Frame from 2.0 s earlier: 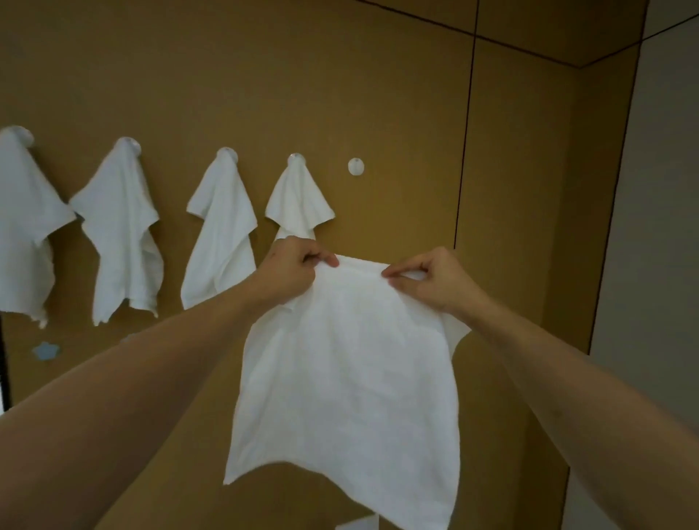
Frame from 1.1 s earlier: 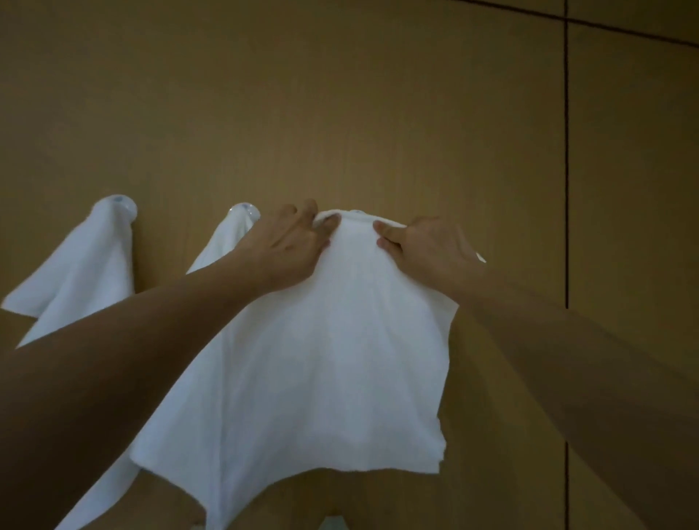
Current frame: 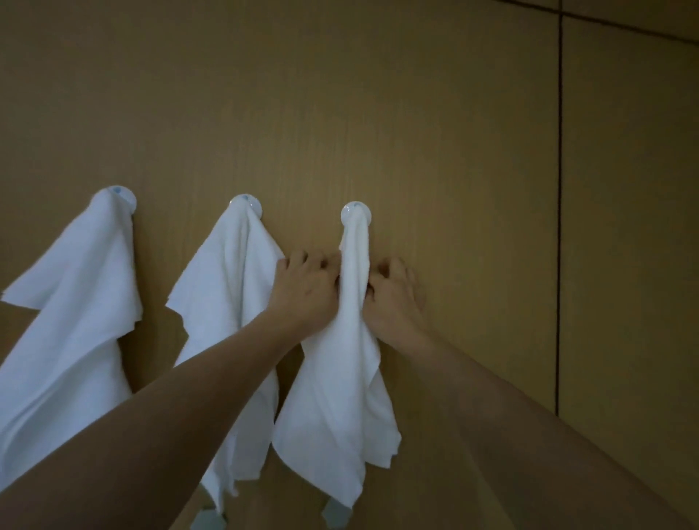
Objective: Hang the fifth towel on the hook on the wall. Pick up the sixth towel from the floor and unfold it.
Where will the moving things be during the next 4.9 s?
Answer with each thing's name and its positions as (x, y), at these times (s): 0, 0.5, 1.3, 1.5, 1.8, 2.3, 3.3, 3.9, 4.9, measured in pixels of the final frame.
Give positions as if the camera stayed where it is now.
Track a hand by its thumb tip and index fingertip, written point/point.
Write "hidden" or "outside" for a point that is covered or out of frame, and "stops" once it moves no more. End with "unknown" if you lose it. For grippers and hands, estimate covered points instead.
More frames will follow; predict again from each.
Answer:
white towel (fifth): (344, 366) (342, 344) hidden hidden hidden hidden hidden hidden hidden
left hand: (338, 274)/(332, 262) (329, 346)/(337, 307) unknown
right hand: (364, 288)/(365, 291) (401, 375)/(401, 381) unknown

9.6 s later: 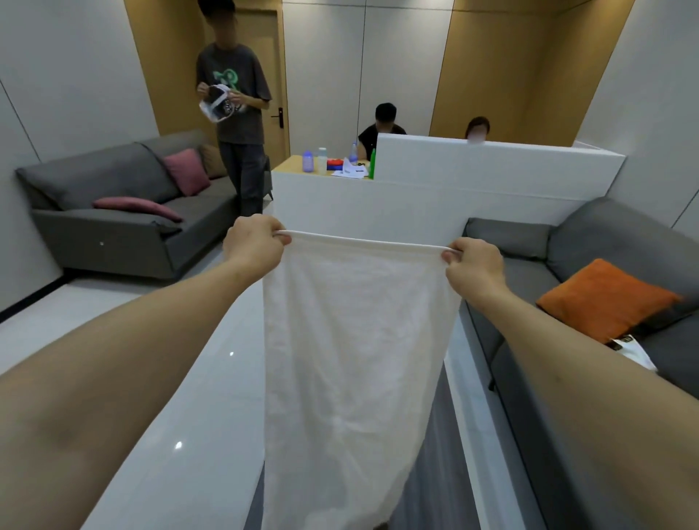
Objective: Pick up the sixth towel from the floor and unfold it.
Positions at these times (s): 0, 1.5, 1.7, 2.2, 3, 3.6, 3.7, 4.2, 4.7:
white towel (sixth): (352, 372) (344, 422) (342, 475) (341, 457) (341, 447) (343, 521) outside outside outside
left hand: (284, 231)/(284, 232) (270, 439)/(267, 441) (271, 502)/(266, 504) (284, 426)/(281, 434) (304, 495)/(306, 486) outside outside outside outside
right hand: (449, 251)/(447, 261) (432, 455)/(422, 453) (433, 521)/(426, 522) (407, 435)/(407, 440) (364, 500)/(366, 489) outside outside outside outside

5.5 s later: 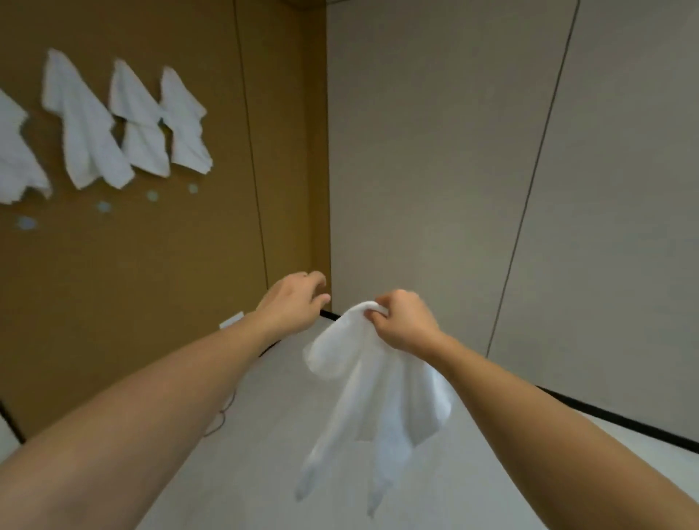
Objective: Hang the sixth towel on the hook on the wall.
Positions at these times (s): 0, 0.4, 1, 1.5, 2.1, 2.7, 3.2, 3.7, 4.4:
white towel (sixth): (382, 388) (295, 278) (149, 248) (67, 251) (1, 258) outside outside outside outside
left hand: (328, 292)/(324, 284) (241, 254)/(239, 250) (140, 228)/(136, 234) (12, 235)/(19, 242) outside outside outside outside (148, 269)/(152, 263)
right hand: (370, 311)/(381, 325) (269, 250)/(275, 257) (140, 231)/(154, 233) (58, 233)/(74, 234) outside outside outside outside (176, 273)/(181, 265)

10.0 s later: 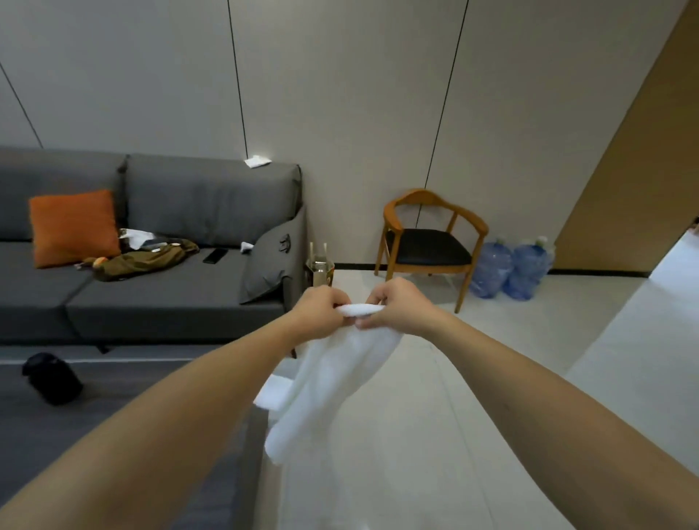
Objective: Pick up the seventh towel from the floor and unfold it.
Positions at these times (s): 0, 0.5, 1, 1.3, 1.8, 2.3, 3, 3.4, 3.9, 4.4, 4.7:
white towel (seventh): (328, 377) (316, 294) (199, 302) (103, 366) (18, 402) outside outside outside (117, 455) (137, 461) (100, 464)
left hand: (353, 319)/(357, 318) (303, 244)/(300, 241) (194, 251)/(186, 243) (43, 262)/(50, 277) outside outside outside outside outside outside outside
right hand: (355, 323)/(365, 319) (289, 221)/(303, 237) (167, 225)/(181, 229) (84, 264)/(100, 264) outside outside outside outside (195, 380)/(196, 384) (172, 385)/(175, 389) (97, 387)/(103, 390)

